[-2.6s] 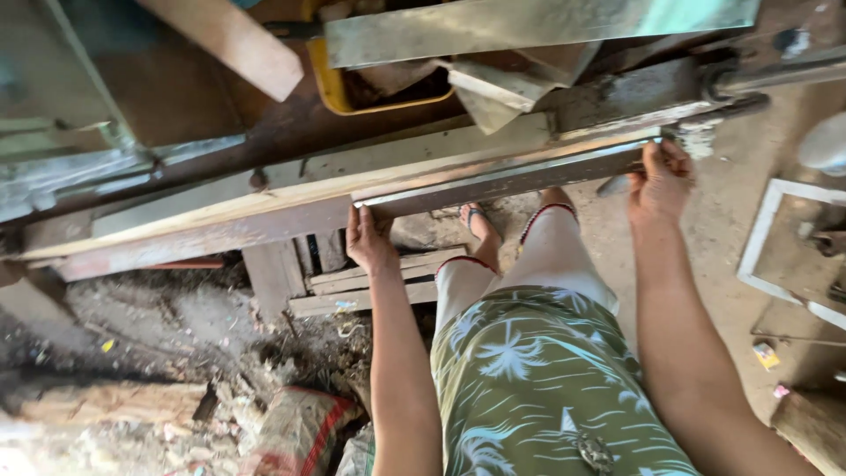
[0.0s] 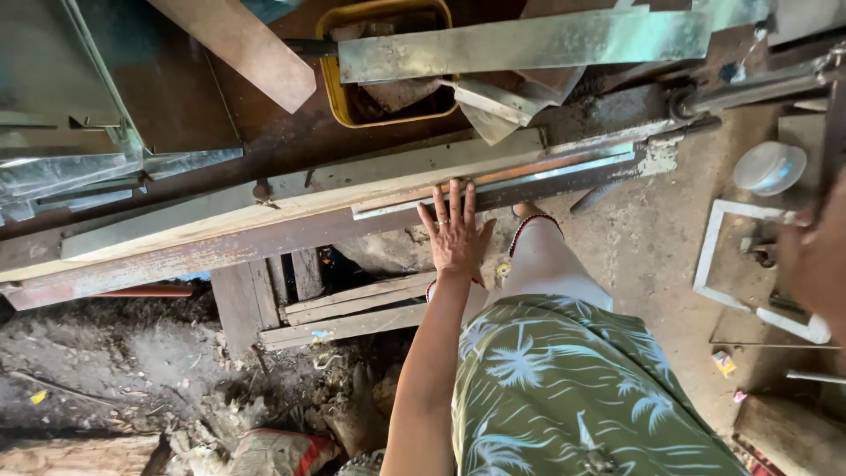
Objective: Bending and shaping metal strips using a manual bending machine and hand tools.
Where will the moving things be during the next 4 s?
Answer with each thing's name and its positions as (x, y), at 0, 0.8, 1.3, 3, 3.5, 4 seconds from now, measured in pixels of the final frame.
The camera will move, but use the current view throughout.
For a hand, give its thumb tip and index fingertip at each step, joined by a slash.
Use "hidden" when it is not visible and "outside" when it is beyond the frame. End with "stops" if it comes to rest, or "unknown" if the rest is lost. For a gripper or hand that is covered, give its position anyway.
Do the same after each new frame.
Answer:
narrow folded metal strip: (492, 182) (497, 184) (489, 185) (502, 181) (508, 178) (509, 171)
steel clamp lever of the bending machine: (773, 83) (776, 67) (751, 99) (713, 68) stops
grey pipe handle of the bending machine: (588, 200) hidden hidden hidden hidden (651, 233)
left hand: (493, 221)/(468, 182) (488, 223)/(467, 187) (485, 226)/(465, 186) (489, 219)/(467, 184) (483, 224)/(461, 182) (445, 241)/(413, 226)
right hand: (768, 237)/(825, 185) (655, 10)/outside (625, 152)/(675, 149) unknown

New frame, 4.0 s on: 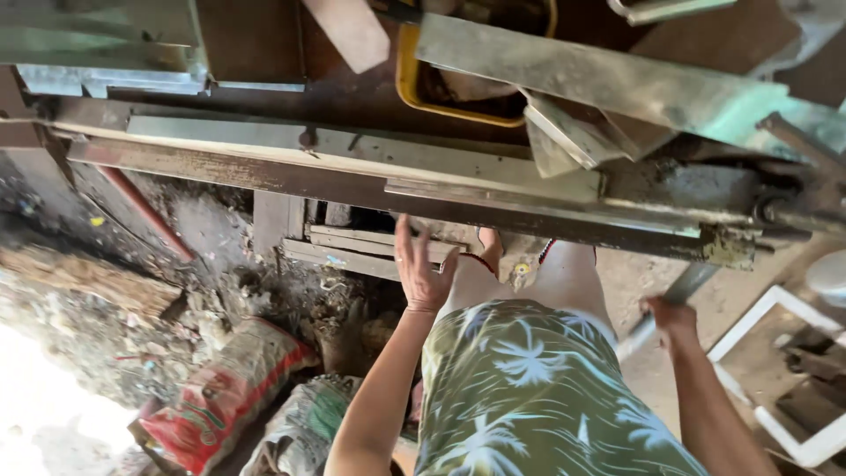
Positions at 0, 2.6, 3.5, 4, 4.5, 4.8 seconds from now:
narrow folded metal strip: (542, 208) (422, 239) (402, 230) (446, 208) stops
grey pipe handle of the bending machine: (668, 304) (630, 252) (648, 262) (655, 251) (532, 253) (544, 258)
left hand: (454, 250)/(429, 226) (397, 245)/(398, 231) (373, 229)/(337, 216) (381, 228)/(361, 225) (430, 242)/(434, 248) (432, 220)/(439, 230)
right hand: (643, 297)/(647, 307) (804, 288)/(799, 288) (663, 245)/(675, 233) (742, 233)/(745, 222) (489, 214)/(496, 205) (452, 247)/(449, 235)

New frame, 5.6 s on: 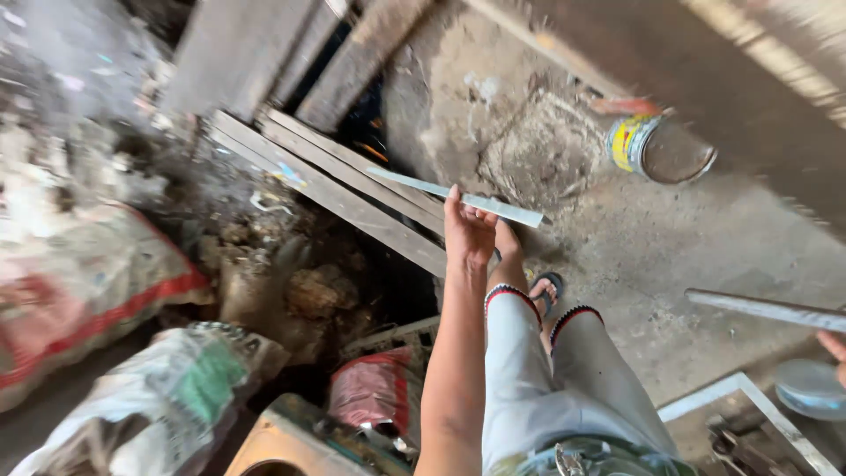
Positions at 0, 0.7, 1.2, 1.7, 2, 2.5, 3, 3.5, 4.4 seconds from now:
narrow folded metal strip: (456, 197) (472, 112) (587, 78) (553, 109) (548, 110) (574, 112) (531, 123) (641, 252) outside
left hand: (454, 190)/(468, 199) (844, 263)/(835, 252) outside outside outside outside outside outside unknown
right hand: (781, 292)/(788, 295) outside outside outside outside outside outside outside outside

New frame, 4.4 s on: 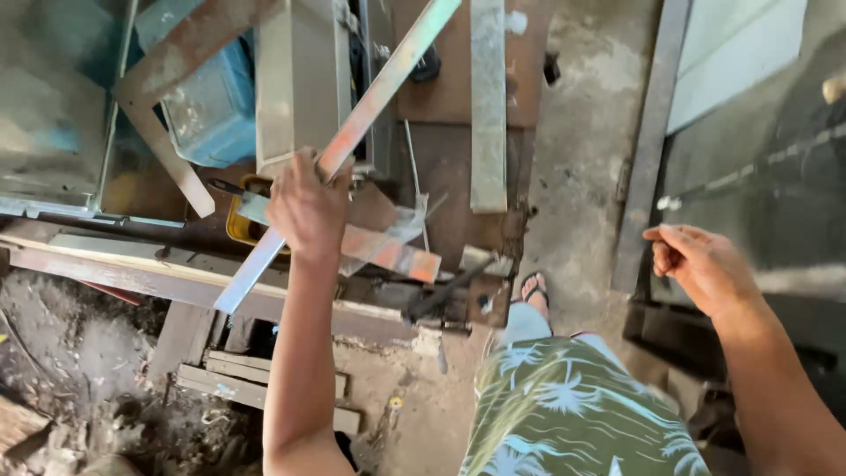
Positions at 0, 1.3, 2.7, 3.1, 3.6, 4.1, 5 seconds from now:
narrow folded metal strip: (337, 149) (259, 38) (240, 42) (246, 24) (342, 64) (398, 27) outside
left hand: (348, 165)/(312, 163) (274, 76)/(230, 41) (252, 77)/(215, 53) (254, 72)/(217, 51) (355, 84)/(316, 46) (427, 55)/(413, 49) outside
right hand: (667, 230)/(649, 239) (411, 33)/(413, 35) (347, 6)/outside outside outside (653, 42)/(651, 49) (584, 124)/(586, 132)

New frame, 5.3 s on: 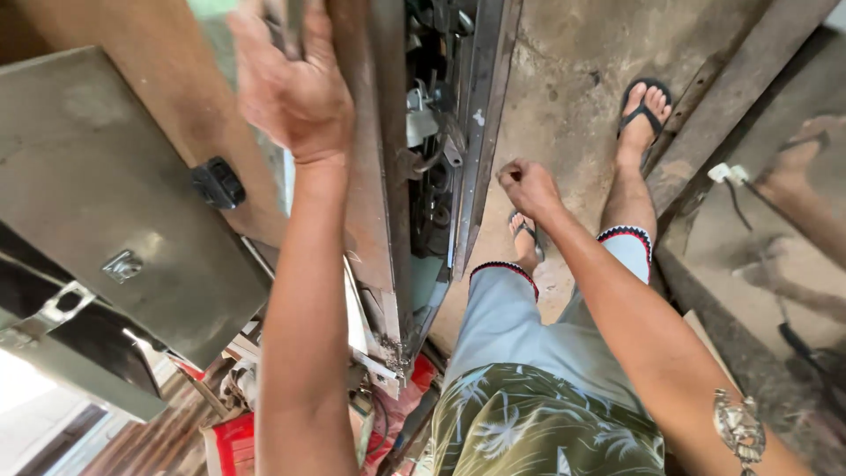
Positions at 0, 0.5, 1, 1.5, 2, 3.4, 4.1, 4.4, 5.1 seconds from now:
narrow folded metal strip: (290, 40) (278, 29) (265, 17) outside outside hidden hidden hidden hidden
left hand: outside/(265, 0) outside/(225, 18) outside/(262, 23) (304, 33)/(254, 32) (289, 24)/(232, 24) unknown
right hand: (503, 177)/(504, 174) (465, 184)/(471, 170) (461, 171)/(464, 155) outside outside unknown

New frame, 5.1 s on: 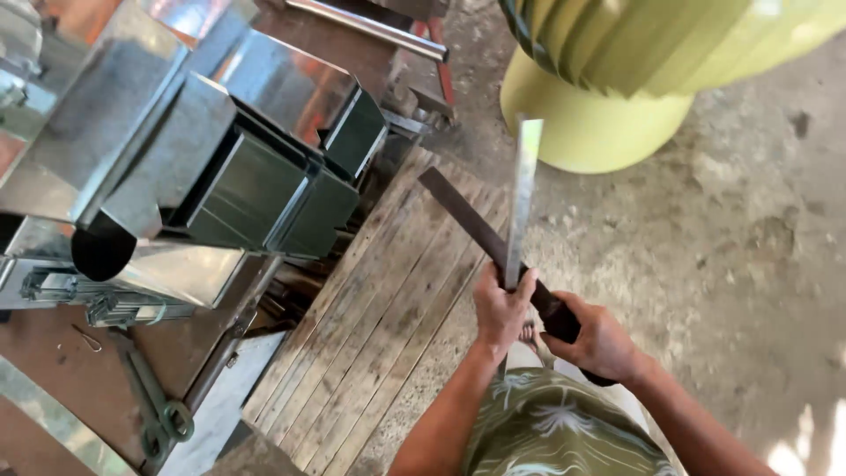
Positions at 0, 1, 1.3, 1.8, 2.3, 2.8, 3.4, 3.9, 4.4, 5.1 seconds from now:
narrow folded metal strip: (513, 264) (505, 290) (480, 276) (473, 260) (452, 196) (441, 155) (408, 16) outside outside outside
flat steel bar tool with cloth-wrapped handle: (509, 267) (481, 287) (455, 268) (455, 254) (437, 195) (432, 156) (402, 14) outside outside outside
axe with shiny metal handle: (350, 21) (340, 7) (332, 55) stops
left hand: (530, 271)/(516, 275) (501, 303)/(482, 304) (486, 282)/(474, 283) (476, 260)/(461, 268) (453, 201)/(444, 205) (446, 161)/(427, 156) (420, 18)/(413, 30) outside outside outside
right hand: (546, 338)/(549, 297) (409, 79)/(418, 82) (409, 115)/(419, 112) (418, 0)/outside outside outside/(421, 0) outside/(436, 14) (427, 4)/(430, 19) outside/(416, 3) outside

